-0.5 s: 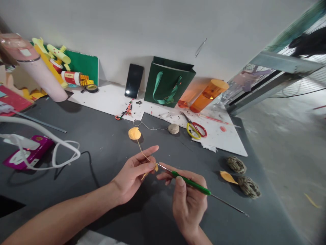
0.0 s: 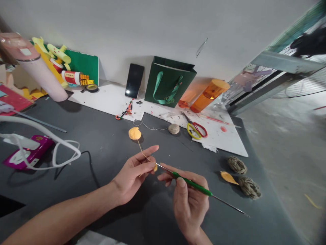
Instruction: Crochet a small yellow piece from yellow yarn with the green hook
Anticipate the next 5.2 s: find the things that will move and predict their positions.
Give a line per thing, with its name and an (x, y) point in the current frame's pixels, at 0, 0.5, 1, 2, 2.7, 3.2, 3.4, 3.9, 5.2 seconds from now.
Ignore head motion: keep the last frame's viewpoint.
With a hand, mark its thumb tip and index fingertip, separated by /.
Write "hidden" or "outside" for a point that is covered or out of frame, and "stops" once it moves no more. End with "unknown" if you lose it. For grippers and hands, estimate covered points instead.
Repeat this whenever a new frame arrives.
green crochet hook: (194, 185) (190, 188) (188, 189) (188, 193) (191, 196) (194, 187) (192, 187) (188, 185) (190, 188)
right hand: (179, 176)/(172, 172) (177, 178)/(174, 175) (170, 177)/(169, 175) (170, 177)/(166, 180) (171, 180)/(167, 183) (178, 177)/(173, 181) (175, 176)/(171, 179) (168, 178)/(168, 176) (172, 175)/(170, 174)

